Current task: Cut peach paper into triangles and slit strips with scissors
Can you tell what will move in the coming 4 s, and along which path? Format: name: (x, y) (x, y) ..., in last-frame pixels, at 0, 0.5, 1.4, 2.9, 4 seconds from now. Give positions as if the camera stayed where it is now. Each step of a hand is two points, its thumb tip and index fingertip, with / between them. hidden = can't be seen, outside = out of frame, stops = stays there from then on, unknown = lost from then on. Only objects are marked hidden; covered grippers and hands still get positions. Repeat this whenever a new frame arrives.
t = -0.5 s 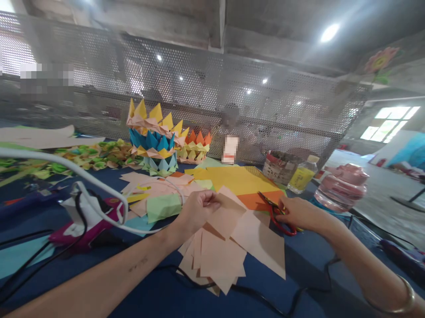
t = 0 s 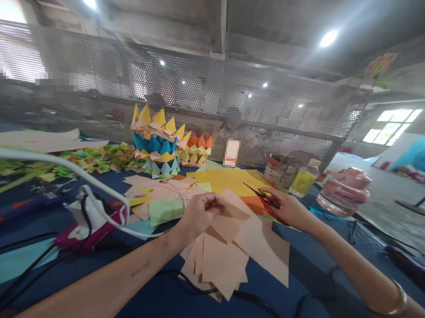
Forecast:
red and yellow handled scissors: (267, 199) (262, 214) (262, 219) (261, 220) (260, 200)
long peach paper strip: (264, 246) (268, 250) (270, 255) (269, 255) (265, 246)
right hand: (267, 205)/(260, 193) (250, 225)/(251, 205) (247, 235)/(248, 209) (246, 228)/(250, 217) (250, 211)/(250, 219)

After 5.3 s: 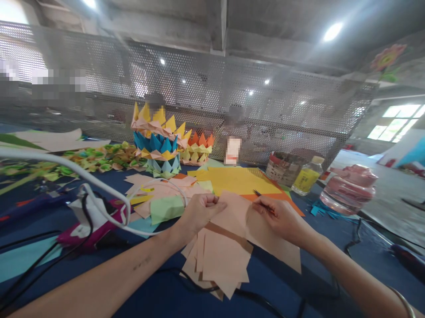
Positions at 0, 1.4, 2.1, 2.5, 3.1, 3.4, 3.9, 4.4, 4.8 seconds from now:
red and yellow handled scissors: (260, 197) (260, 197) (260, 197) (276, 208) (263, 214) (260, 217) (258, 218) stops
small peach paper square template: (230, 214) (233, 226) (225, 208) (218, 198) (209, 186) (215, 193) (217, 195) stops
long peach paper strip: (269, 238) (274, 245) (258, 201) (245, 183) (232, 166) (243, 171) (248, 174) stops
left hand: (232, 203)/(226, 209) (241, 222)/(243, 222) (228, 205)/(227, 214) (221, 195)/(221, 202) (212, 184)/(212, 186) (221, 188)/(222, 194) (225, 191)/(225, 196) stops
right hand: (256, 205)/(254, 213) (251, 210)/(251, 218) (288, 180)/(282, 188) (277, 214)/(274, 200) (258, 214)/(256, 220) (254, 216)/(259, 227) (252, 218)/(256, 226) (249, 217)/(249, 226) (244, 217)/(251, 230)

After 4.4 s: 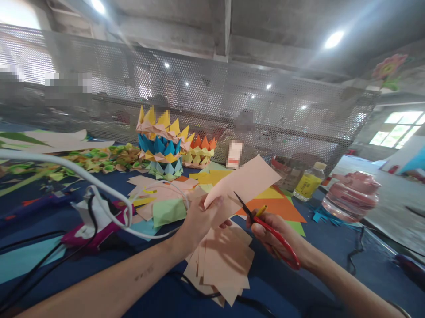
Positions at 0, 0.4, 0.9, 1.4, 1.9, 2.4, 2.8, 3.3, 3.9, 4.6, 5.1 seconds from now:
small peach paper square template: (220, 200) (220, 201) (220, 202) (224, 207) (224, 207) (228, 212) (229, 212) (228, 213) (231, 218) stops
long peach paper strip: (252, 178) (252, 179) (245, 185) (249, 191) (245, 191) (247, 193) (248, 193) (244, 195) (244, 198) (247, 201) (247, 200)
left hand: (227, 196)/(228, 202) (227, 197)/(228, 201) (228, 198)/(228, 201) (232, 201)/(231, 206) (233, 201)/(231, 205) (238, 206)/(235, 211) (238, 206)/(236, 211) (237, 208)/(235, 212) (240, 211)/(241, 214) (241, 212)/(243, 211) (241, 212)/(242, 216)
right hand: (251, 222)/(251, 231) (247, 223)/(253, 236) (250, 226)/(255, 237) (250, 227)/(257, 239) (247, 225)/(254, 238) (251, 225)/(257, 241) (247, 224)/(256, 241) (253, 229)/(259, 249) (255, 225)/(260, 250) (249, 220)/(258, 246) (250, 225)/(258, 243)

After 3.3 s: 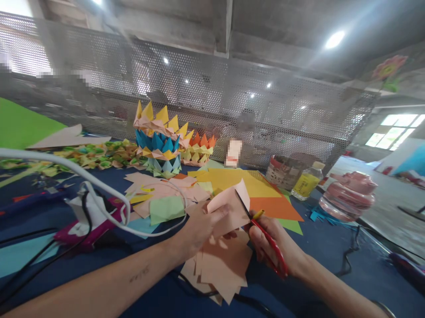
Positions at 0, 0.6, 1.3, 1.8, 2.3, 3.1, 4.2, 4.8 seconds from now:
red and yellow handled scissors: (259, 228) (262, 227) (261, 227) (261, 228) (262, 228) (282, 215) hidden hidden
small peach paper square template: (227, 211) (229, 217) (230, 218) (230, 218) (230, 219) (226, 227) (221, 222) (221, 191)
long peach paper strip: (243, 193) (243, 196) (246, 199) (246, 198) (246, 198) (248, 216) stops
left hand: (236, 206)/(234, 211) (239, 209)/(240, 212) (240, 211)/(242, 210) (240, 210)/(241, 214) (240, 212)/(244, 215) (236, 226)/(227, 221) (223, 212)/(211, 224) (217, 185)/(213, 196)
right hand: (252, 228)/(257, 247) (254, 224)/(258, 248) (248, 219)/(256, 245) (249, 224)/(256, 241) (246, 221)/(258, 247) (279, 208)/(281, 207) (252, 207)/(252, 198) (254, 207)/(255, 201)

